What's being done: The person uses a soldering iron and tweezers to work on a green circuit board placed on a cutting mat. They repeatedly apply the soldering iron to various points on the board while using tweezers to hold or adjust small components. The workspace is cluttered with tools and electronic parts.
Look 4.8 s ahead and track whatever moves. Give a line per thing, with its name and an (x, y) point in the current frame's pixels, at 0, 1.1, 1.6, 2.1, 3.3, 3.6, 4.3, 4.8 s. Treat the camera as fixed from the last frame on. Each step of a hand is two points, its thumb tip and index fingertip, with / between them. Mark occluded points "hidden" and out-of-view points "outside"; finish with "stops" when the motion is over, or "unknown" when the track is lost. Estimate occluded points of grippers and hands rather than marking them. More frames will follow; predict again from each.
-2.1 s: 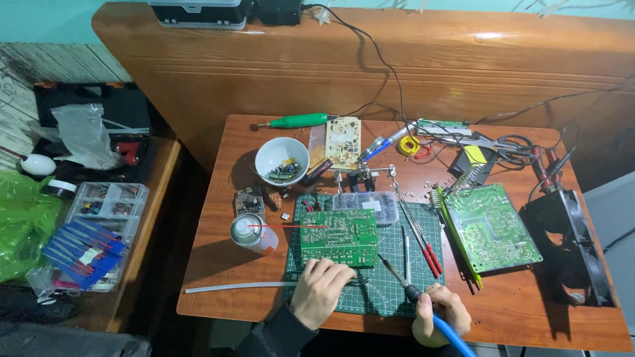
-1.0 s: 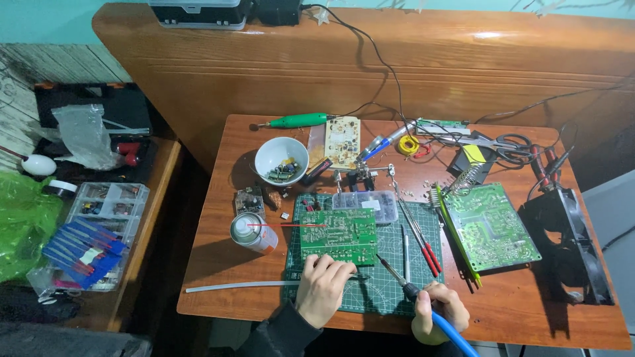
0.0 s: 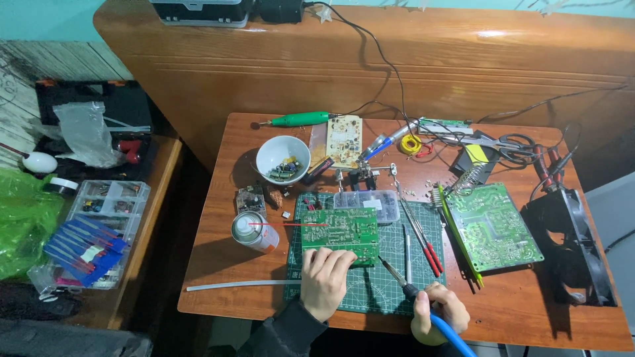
blue-handled soldering iron: (423, 304) (425, 305) (424, 291) (419, 303) (416, 307) stops
right hand: (421, 289)/(422, 300) (435, 301)/(423, 294) (413, 280)/(423, 281) (410, 288)/(417, 298) (413, 292)/(417, 306) (410, 290)/(413, 303) stops

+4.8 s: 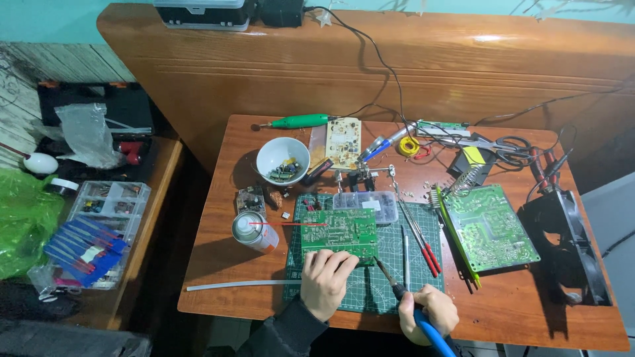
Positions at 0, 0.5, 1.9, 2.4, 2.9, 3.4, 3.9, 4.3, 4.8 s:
left hand: (337, 258)/(353, 260) (335, 259)/(353, 260) (358, 278)/(350, 272) (360, 276)/(355, 262) stops

